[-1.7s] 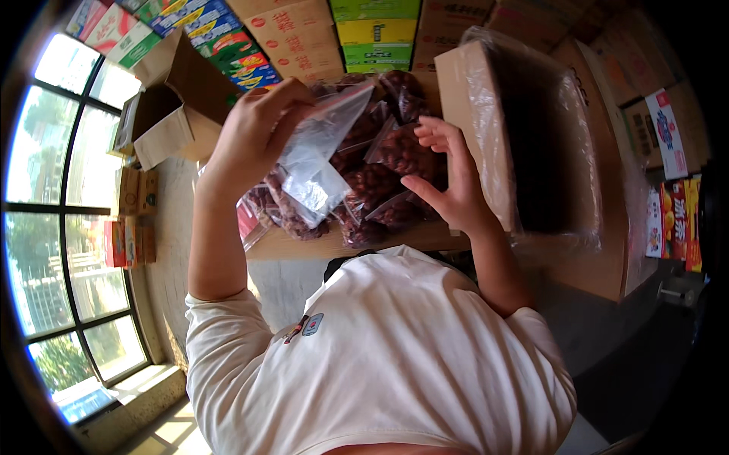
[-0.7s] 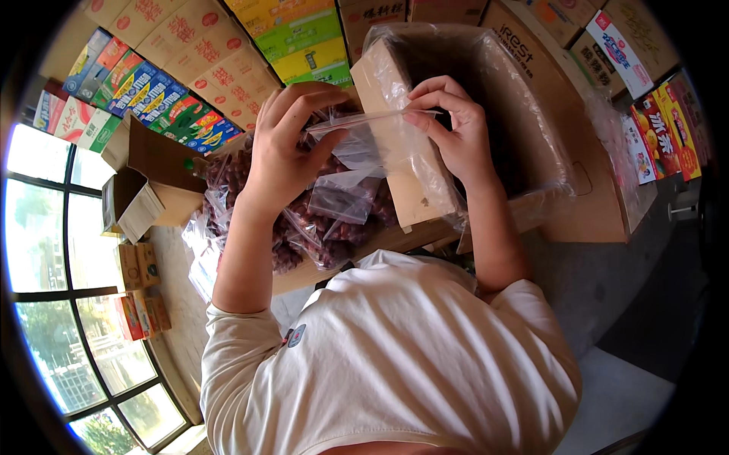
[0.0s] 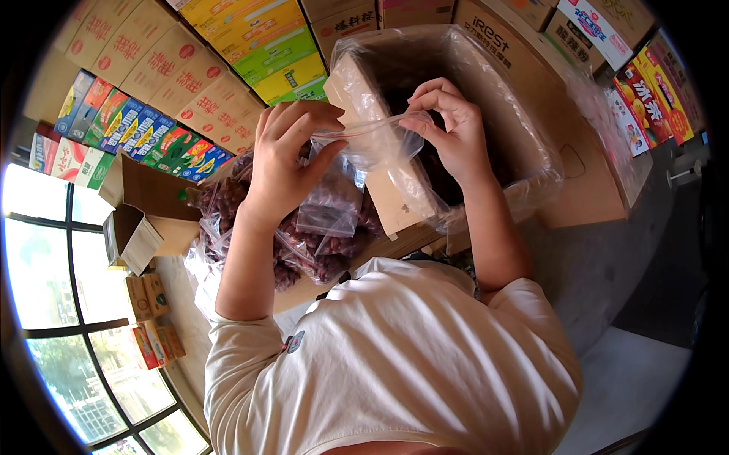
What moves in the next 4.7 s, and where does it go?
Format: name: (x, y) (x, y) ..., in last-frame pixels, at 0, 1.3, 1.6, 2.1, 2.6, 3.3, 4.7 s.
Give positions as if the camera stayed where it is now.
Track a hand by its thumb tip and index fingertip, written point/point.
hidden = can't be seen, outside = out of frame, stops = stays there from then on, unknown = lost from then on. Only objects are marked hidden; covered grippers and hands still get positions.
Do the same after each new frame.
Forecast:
clear plastic zip bag: (371, 141) (430, 109) (423, 106) (419, 111) (425, 114) stops
left hand: (337, 143)/(334, 128) (402, 120)/(405, 106) (400, 118)/(401, 101) (401, 122)/(402, 102) (405, 117)/(407, 101) (405, 121)/(407, 104) (402, 123)/(406, 107)
right hand: (404, 124)/(412, 117) (415, 126)/(413, 121) (396, 123)/(389, 112) (369, 122)/(363, 109) (388, 144)/(381, 129) (381, 127)/(377, 114) (368, 110)/(368, 107)

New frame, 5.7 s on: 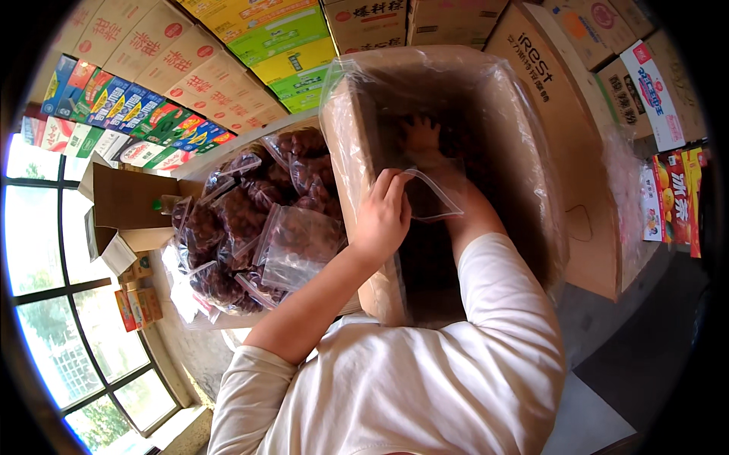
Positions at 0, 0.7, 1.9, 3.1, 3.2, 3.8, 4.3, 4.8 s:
right hand: (400, 140)/(401, 120) (427, 166)/(421, 149) (442, 179)/(442, 169) (451, 168)/(457, 152) (454, 173)/(461, 157) (450, 141)/(456, 136) (450, 146)/(458, 136) (438, 182)/(450, 164)

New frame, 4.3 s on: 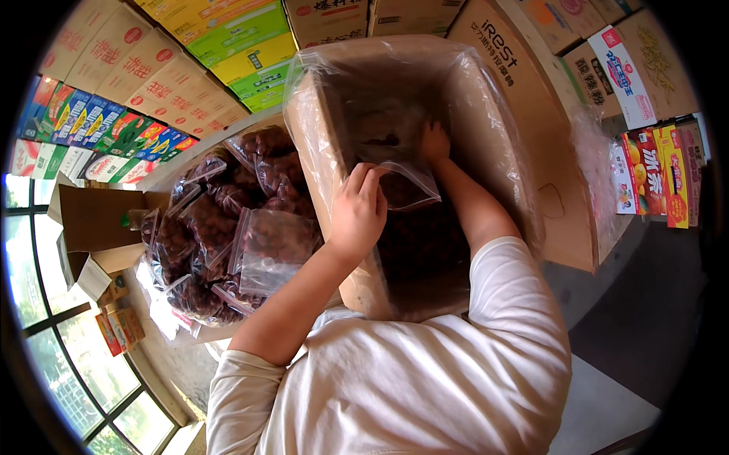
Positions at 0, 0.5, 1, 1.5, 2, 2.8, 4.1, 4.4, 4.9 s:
clear plastic zip bag: (408, 184) (396, 176) (376, 144) (354, 131) (374, 132) (385, 136) (394, 137) stops
left hand: (376, 191)/(386, 170) (370, 183)/(372, 158) (351, 163)/(346, 136) (309, 162)/(302, 132) (342, 146)/(342, 120) (355, 135)/(365, 114) (364, 139)/(368, 116) stops
right hand: (416, 135)/(424, 124) (406, 171)/(417, 152) (403, 247)/(403, 227) (359, 159)/(365, 133) (363, 189)/(364, 162) (337, 166)/(332, 144) (376, 144)/(375, 128) (383, 154)/(381, 139) (402, 228)/(401, 211)

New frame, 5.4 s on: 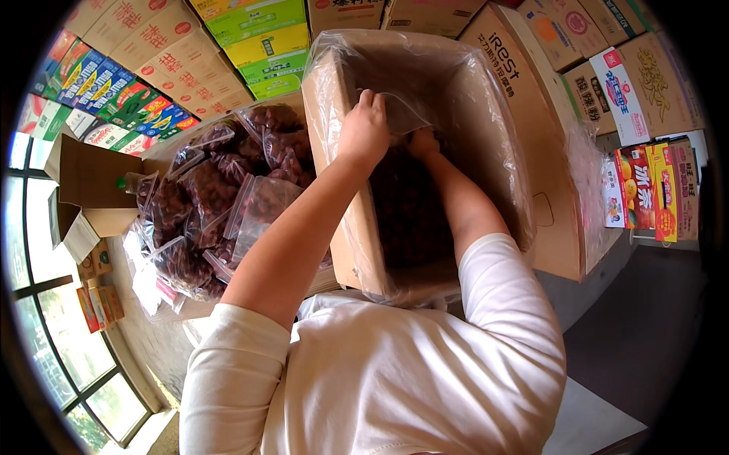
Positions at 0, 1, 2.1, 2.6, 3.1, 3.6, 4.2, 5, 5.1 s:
clear plastic zip bag: (403, 117) (406, 120) (411, 127) (415, 133) (419, 138) (423, 156) (407, 165) (424, 165) (423, 164)
handful of dried red dates: hidden hidden hidden hidden hidden hidden (439, 192) (451, 150) (451, 149)
left hand: (380, 121)/(381, 102) (380, 122)/(381, 105) (388, 119)/(384, 104) (385, 115)/(388, 106) (393, 123)/(411, 109) (405, 155)/(410, 141) (404, 169)/(394, 155) (417, 174)/(421, 146) (416, 173)/(419, 145)
right hand: (403, 141)/(409, 130) (421, 140)/(425, 130) (393, 205)/(395, 197) (380, 237)/(385, 238) (390, 248)/(392, 240) (398, 253)/(399, 244) (432, 218)/(423, 198) (448, 147)/(452, 136) (446, 146)/(451, 132)

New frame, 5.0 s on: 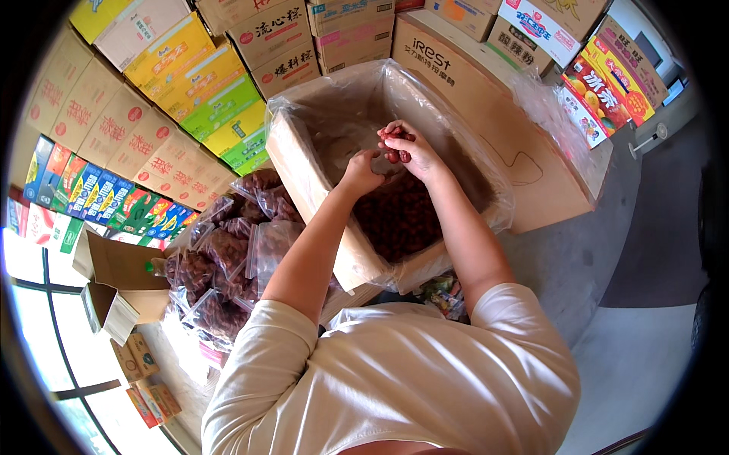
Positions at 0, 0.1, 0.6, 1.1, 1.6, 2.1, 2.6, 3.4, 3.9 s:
left hand: (383, 177)/(378, 155) (382, 177)/(377, 155) (380, 174)/(377, 152) (380, 177)/(377, 153) (384, 176)/(376, 154) (381, 176)/(373, 152) (371, 169)/(365, 152) (371, 170)/(368, 157) (382, 174)/(381, 153)
right hand: (389, 142)/(390, 132) (388, 142)/(388, 130) (383, 144)/(392, 138) (380, 144)/(387, 143) (375, 157)/(377, 154) (379, 142)/(373, 149) (398, 125)/(389, 137) (358, 230)/(355, 219) (362, 233)/(367, 227)

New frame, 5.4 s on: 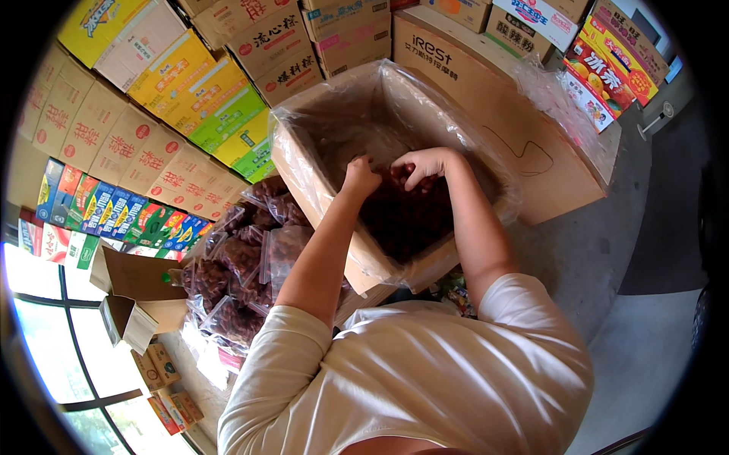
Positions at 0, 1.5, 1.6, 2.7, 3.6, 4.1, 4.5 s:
clear plastic zip bag: (383, 171) (387, 171) (387, 171) (391, 166) (391, 165) (399, 166) (398, 168)
handful of dried red dates: (404, 174) (380, 157) (380, 157) hidden hidden hidden hidden
left hand: (379, 173)/(371, 157) (382, 180)/(373, 156) (382, 179)/(373, 158) (385, 177)/(374, 162) (380, 173)/(376, 156) (387, 175)/(387, 156) (384, 177)/(386, 158)
right hand: (408, 193)/(397, 184) (377, 165)/(375, 167) (376, 163)/(374, 167) (386, 131)/(380, 168) (390, 219)/(392, 206) (391, 238)/(383, 220) (387, 244)/(386, 221)

